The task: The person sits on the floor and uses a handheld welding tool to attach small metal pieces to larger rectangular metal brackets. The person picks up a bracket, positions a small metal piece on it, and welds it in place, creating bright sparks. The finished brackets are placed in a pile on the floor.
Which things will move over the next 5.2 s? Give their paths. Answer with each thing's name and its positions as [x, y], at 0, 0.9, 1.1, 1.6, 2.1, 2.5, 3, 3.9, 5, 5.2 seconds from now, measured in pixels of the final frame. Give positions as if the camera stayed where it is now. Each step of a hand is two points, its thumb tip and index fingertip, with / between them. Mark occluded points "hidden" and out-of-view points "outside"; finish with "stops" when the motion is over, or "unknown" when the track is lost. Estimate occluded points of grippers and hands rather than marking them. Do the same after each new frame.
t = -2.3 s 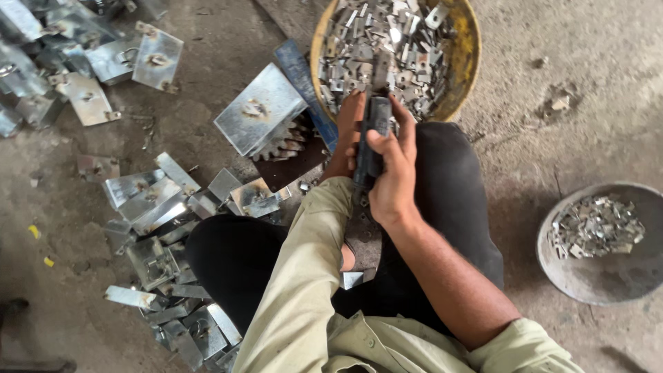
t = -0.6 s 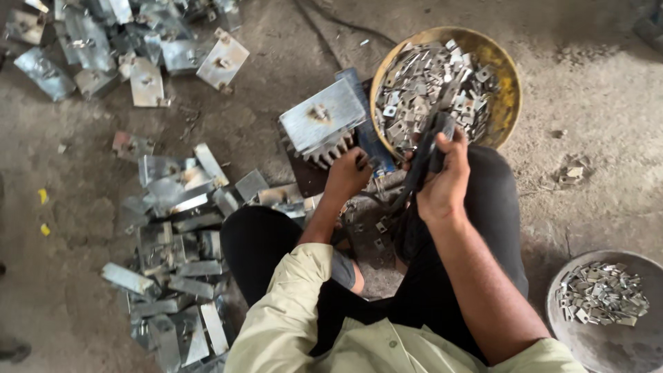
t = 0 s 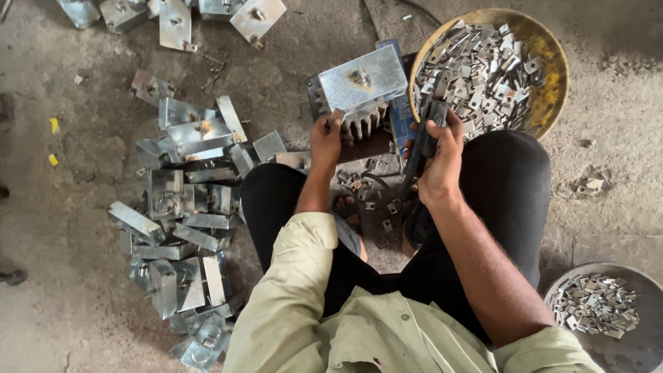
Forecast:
black welding electrode holder: [430, 126] [366, 117] [368, 117] [362, 128] [360, 127] [361, 128] [362, 133] [380, 126] [429, 114] [431, 115]
rectangular metal box bracket: [362, 82] [362, 82] [362, 82] [362, 82] [362, 82] [362, 82] [362, 82] [362, 82] [352, 93] [347, 91]
small metal tab with hole: [337, 116] [339, 114] [340, 115] [342, 120] [339, 121] [336, 122] [338, 120] [341, 117] [375, 124] hidden
left hand: [339, 119]/[340, 119] [340, 121]/[340, 122] [340, 121]/[340, 126] [337, 119]/[336, 121] [338, 119]/[337, 122] [338, 122]/[341, 124] [340, 123]/[336, 128] [340, 119]/[342, 123] [327, 119]/[336, 116] [323, 112]/[326, 103]
right hand: [433, 128]/[443, 107] [352, 150]/[376, 109] [354, 147]/[379, 109] [354, 151]/[371, 114] [352, 154]/[372, 117] [352, 152]/[371, 117] [348, 153]/[367, 114] [380, 144]/[389, 113] [424, 124]/[443, 103] [421, 127]/[448, 102]

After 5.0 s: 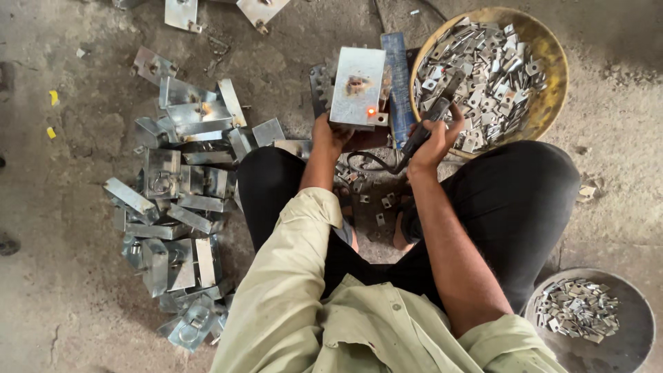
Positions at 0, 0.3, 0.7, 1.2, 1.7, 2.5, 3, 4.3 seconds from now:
black welding electrode holder: [435, 114] [438, 115] [382, 120] [375, 126] [378, 127] [390, 131] [431, 120] [489, 155]
rectangular metal box bracket: [357, 87] [354, 85] [330, 83] [325, 79] [325, 77] [333, 75] [348, 76] [367, 74]
left hand: [331, 111]/[340, 110] [328, 103]/[332, 95] [331, 107]/[329, 103] [335, 105]/[329, 101] [336, 106]/[335, 105] [334, 107]/[336, 104] [369, 97]/[374, 106] [404, 227]/[402, 217]
right hand: [429, 124]/[450, 104] [427, 126]/[456, 103] [368, 145]/[394, 109] [365, 141]/[387, 106] [365, 140]/[389, 106] [370, 136]/[402, 109] [448, 110]/[430, 100] [517, 147]/[492, 102]

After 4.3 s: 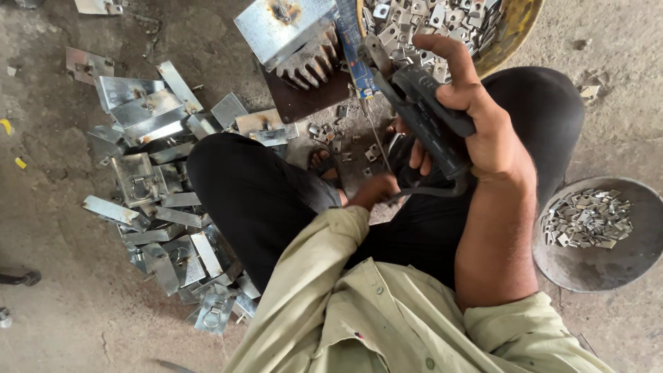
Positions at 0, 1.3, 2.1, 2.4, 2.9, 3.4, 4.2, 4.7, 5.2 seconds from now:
black welding electrode holder: [423, 109] [537, 43] [379, 57] [333, 44] [343, 72] [343, 65] [337, 66] [333, 66] [349, 66]
long thin welding rod: [379, 145] [318, 106] [231, 161] [259, 123] [198, 120] [200, 114] [178, 124] [181, 121] [197, 77]
left hand: [386, 180]/[383, 170] [370, 133]/[366, 130] [228, 153]/[227, 134] [242, 87]/[243, 71] [232, 104]/[230, 82] [227, 101]/[229, 79] [222, 102]/[225, 79] [225, 97]/[229, 78] [179, 85]/[174, 70]
right hand: [449, 95]/[418, 39] [596, 56]/[523, 19] [346, 83]/[358, 71] [339, 56]/[355, 35] [323, 104]/[325, 88] [321, 98]/[326, 85] [324, 96]/[334, 90] [322, 98]/[332, 92] [340, 93]/[347, 65]

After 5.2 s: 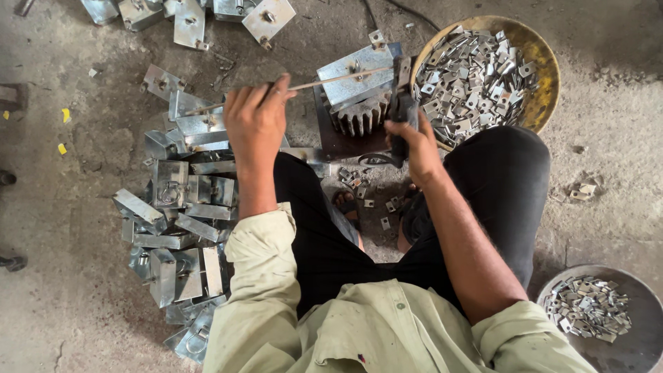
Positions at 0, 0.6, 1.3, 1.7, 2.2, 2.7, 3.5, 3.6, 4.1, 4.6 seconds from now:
black welding electrode holder: [402, 109] [489, 126] [431, 139] [436, 139] [595, 136] [579, 127] [489, 134] [473, 138] [448, 132] [465, 122]
small metal tab with hole: hidden hidden hidden hidden hidden [439, 94] [338, 118] [343, 123] [341, 117] [345, 110]
long thin welding rod: [292, 89] [343, 85] [399, 81] [404, 86] [630, 64] [550, 22] hidden hidden hidden hidden
left hand: [282, 88]/[285, 76] [319, 99]/[302, 76] [291, 97]/[278, 87] [311, 102]/[293, 87] [434, 124]/[435, 116] [443, 115]/[442, 100] [340, 120]/[340, 117] [346, 124]/[338, 115] [345, 120]/[344, 129] [348, 111]/[348, 117]
right hand: [392, 126]/[399, 109] [450, 146]/[498, 120] [412, 162]/[450, 119] [413, 158]/[455, 118] [587, 140]/[599, 110] [562, 138]/[579, 118] [456, 150]/[507, 127] [445, 150]/[496, 126] [422, 147]/[475, 112] [437, 131]/[483, 114]

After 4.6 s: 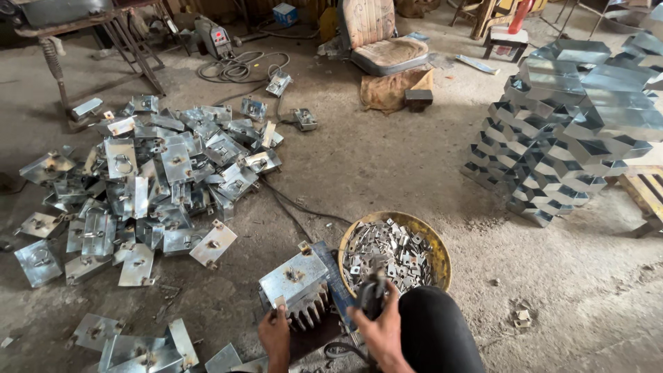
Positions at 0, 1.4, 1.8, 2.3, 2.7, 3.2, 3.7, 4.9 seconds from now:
black welding electrode holder: [372, 292] [378, 327] [378, 337] [378, 334] [381, 330] stops
small metal tab with hole: [280, 304] [233, 318] [239, 316] [240, 316] [247, 312] [243, 314] [240, 316] hidden
right hand: [353, 307]/[383, 282] [366, 359]/[382, 302] [370, 367]/[382, 311] [370, 367]/[381, 311] [372, 364]/[383, 309] [373, 365]/[387, 309] [372, 366]/[383, 310] [369, 362]/[379, 308]

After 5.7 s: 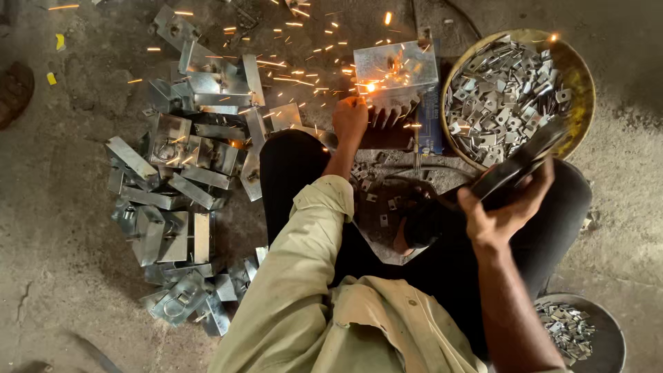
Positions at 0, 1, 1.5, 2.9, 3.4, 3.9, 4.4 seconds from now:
black welding electrode holder: [515, 166] [535, 141] [540, 172] [462, 166] [463, 165] [486, 177] [542, 174]
rectangular metal box bracket: [395, 69] [377, 81] [375, 53] [369, 65] [371, 64] [372, 72] [372, 70]
small metal tab with hole: [367, 97] [431, 99] [431, 99] hidden hidden hidden hidden
long thin welding rod: hidden [540, 81] hidden [430, 111] [433, 111] [448, 98] hidden
left hand: [360, 97]/[361, 100] [340, 91]/[354, 97] [361, 90]/[360, 82] [363, 90]/[364, 84] [365, 93]/[367, 92] stops
right hand: [468, 188]/[537, 151] [490, 156]/[568, 137] [494, 194]/[570, 170] [433, 203]/[468, 166] [433, 202]/[469, 163] [449, 198]/[498, 166] [508, 186]/[591, 161]

